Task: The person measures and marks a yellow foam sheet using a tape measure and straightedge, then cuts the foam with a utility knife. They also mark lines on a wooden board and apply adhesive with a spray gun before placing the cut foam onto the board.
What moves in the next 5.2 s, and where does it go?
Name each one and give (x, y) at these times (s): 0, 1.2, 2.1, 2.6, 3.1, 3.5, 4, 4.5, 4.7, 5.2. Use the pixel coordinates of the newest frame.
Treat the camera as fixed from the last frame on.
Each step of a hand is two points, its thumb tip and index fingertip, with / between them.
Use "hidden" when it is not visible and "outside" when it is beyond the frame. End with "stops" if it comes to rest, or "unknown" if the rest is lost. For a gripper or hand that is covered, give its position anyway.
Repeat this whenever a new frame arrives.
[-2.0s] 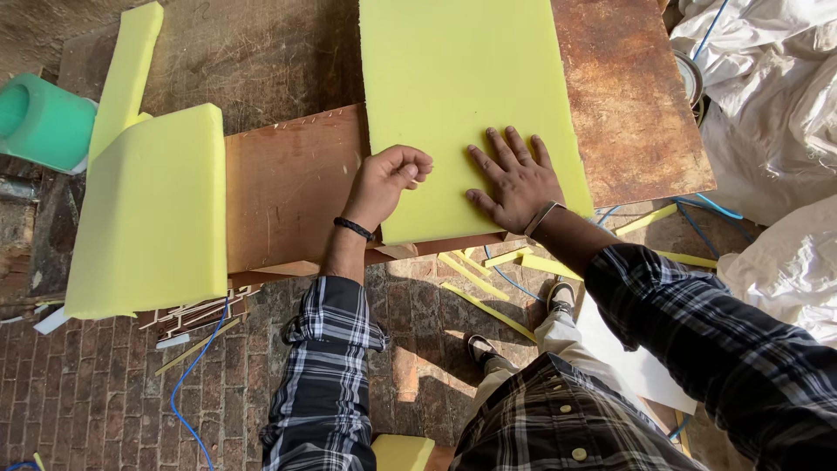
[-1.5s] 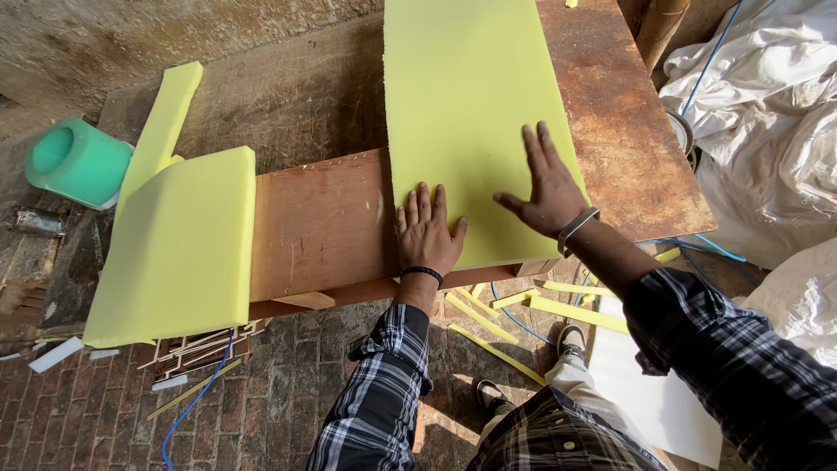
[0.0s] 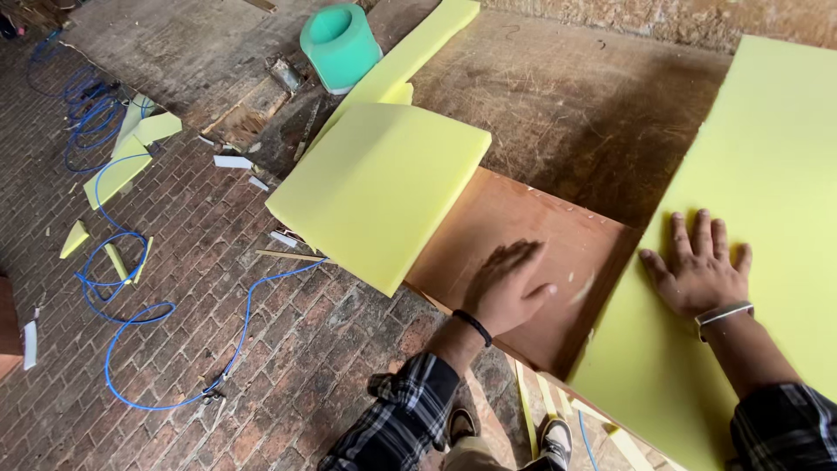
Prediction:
dark mottled metal blade: (306, 131) (306, 131) (353, 115) (377, 94) (443, 230) (568, 389) outside outside (641, 430) (560, 440)
left hand: (552, 280)/(541, 234) (384, 104)/(398, 104) (338, 128)/(339, 125) (344, 115)/(352, 110) (371, 222)/(385, 229) (490, 301)/(516, 296) (701, 454)/(776, 441) outside unknown
right hand: (649, 249)/(685, 211) (386, 136)/(418, 109) (392, 127)/(433, 111) (352, 127)/(380, 128) (364, 263)/(388, 261) (454, 399)/(470, 396) outside (652, 449)/(634, 422) (625, 444)/(602, 422) (499, 441)/(486, 427)

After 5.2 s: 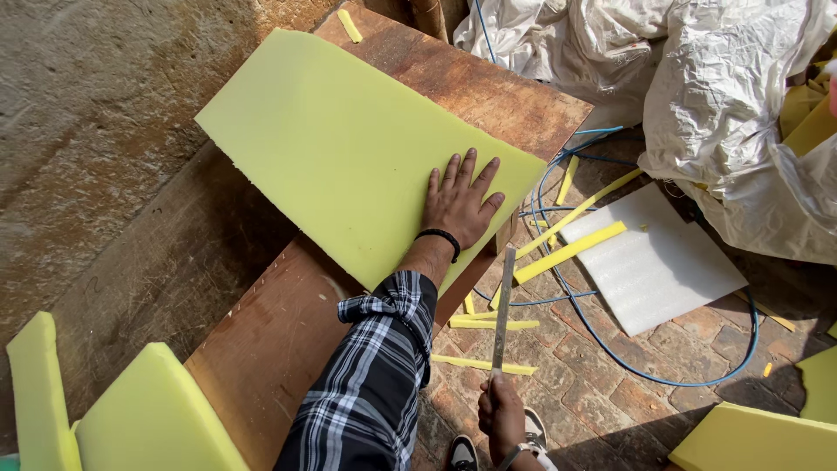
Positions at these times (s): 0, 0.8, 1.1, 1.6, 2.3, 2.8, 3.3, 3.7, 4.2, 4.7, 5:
dark mottled metal blade: (502, 317) outside outside outside outside hidden hidden hidden hidden hidden hidden
steel ruler with hanging hole: hidden hidden outside outside outside (335, 308) (488, 226) (461, 226) (449, 219) (418, 256) (410, 260)
left hand: (501, 200)/(494, 162) outside outside outside outside outside (431, 250)/(429, 202) (431, 226)/(436, 184) (428, 223)/(432, 184) (365, 232)/(374, 197) (364, 236)/(373, 197)
right hand: (496, 377)/(484, 388) outside outside outside outside outside/(274, 468) (450, 299)/(437, 306) (432, 277)/(420, 288) (406, 295)/(394, 311) (366, 357)/(353, 373) (353, 366)/(339, 384)

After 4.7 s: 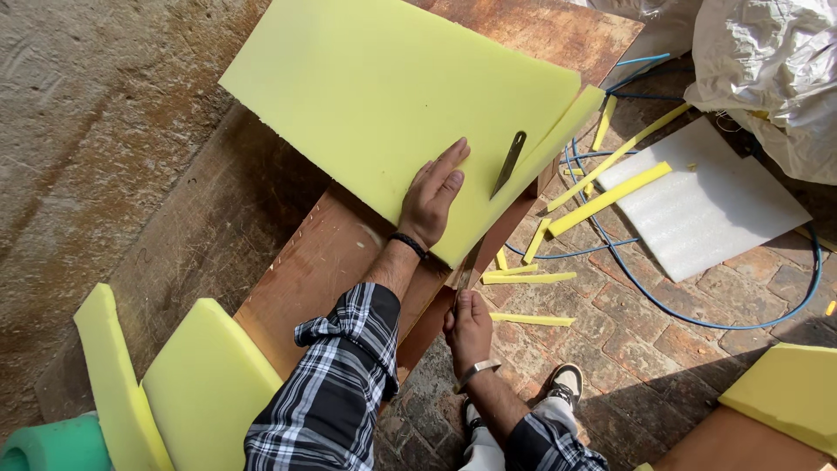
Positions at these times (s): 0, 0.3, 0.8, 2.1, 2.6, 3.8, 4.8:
steel ruler with hanging hole: (492, 209) (486, 213) (556, 230) (494, 200) (496, 33) (423, 108) (526, 127)
large yellow foam sheet: (405, 105) (405, 105) (405, 105) (405, 105) (432, 152) (440, 159) (445, 167)
left hand: (460, 169)/(462, 137) (458, 174)/(459, 138) (451, 168)/(455, 139) (494, 338)/(498, 275) (467, 167)/(424, 162) (427, 89)/(394, 106) (446, 107)/(414, 106)
right hand: (458, 305)/(448, 320) (448, 312)/(437, 330) (516, 327)/(500, 338) (597, 189)/(602, 201) (573, 29)/(571, 36) (446, 52)/(427, 62) (575, 83)/(573, 92)

